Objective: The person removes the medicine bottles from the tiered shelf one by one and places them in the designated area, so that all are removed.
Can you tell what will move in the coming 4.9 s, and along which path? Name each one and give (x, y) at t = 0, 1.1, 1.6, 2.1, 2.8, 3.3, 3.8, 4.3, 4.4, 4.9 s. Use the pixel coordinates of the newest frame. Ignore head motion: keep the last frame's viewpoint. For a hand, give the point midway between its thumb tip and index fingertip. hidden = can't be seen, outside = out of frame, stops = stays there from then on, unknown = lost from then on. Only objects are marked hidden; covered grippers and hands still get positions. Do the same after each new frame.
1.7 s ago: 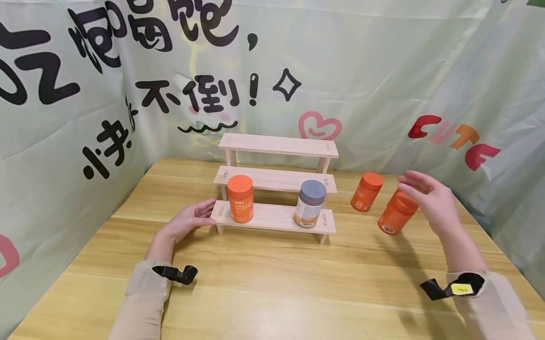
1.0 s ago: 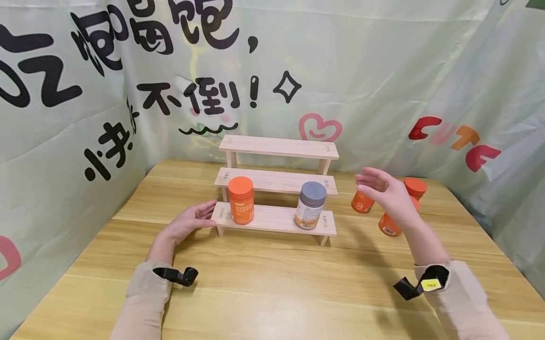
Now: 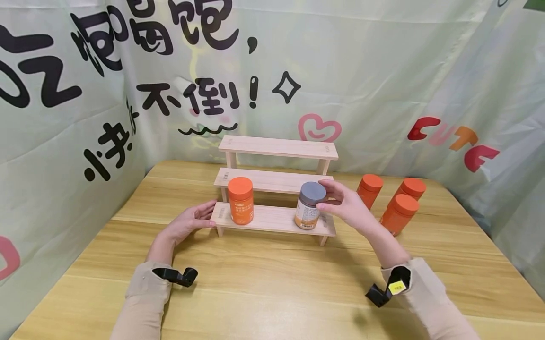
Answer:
gray-lidded medicine bottle: (309, 206) (311, 206) (325, 202) (348, 205) (379, 215) (384, 225) (383, 228) stops
right hand: (322, 194) (318, 197) (334, 192) (358, 194) (392, 206) (396, 215) (396, 219) stops

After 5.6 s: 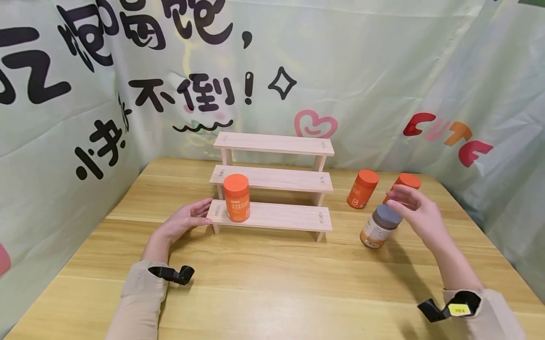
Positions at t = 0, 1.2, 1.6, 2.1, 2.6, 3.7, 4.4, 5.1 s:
orange medicine bottle: (237, 198) (237, 198) (237, 198) (237, 198) (238, 198) (242, 203) (271, 204) (320, 192)
right hand: (395, 195) (295, 186) (268, 187) (249, 186) (240, 189) (243, 194) (274, 195) (328, 180)

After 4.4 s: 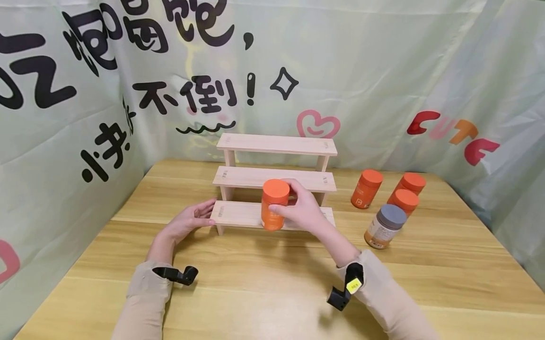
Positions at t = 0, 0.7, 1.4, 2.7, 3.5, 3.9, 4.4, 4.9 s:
orange medicine bottle: (274, 205) (323, 192) (375, 181) (446, 212) (436, 233) (435, 233) (435, 234) hidden
right hand: (277, 195) (330, 180) (384, 169) (458, 203) (447, 227) stops

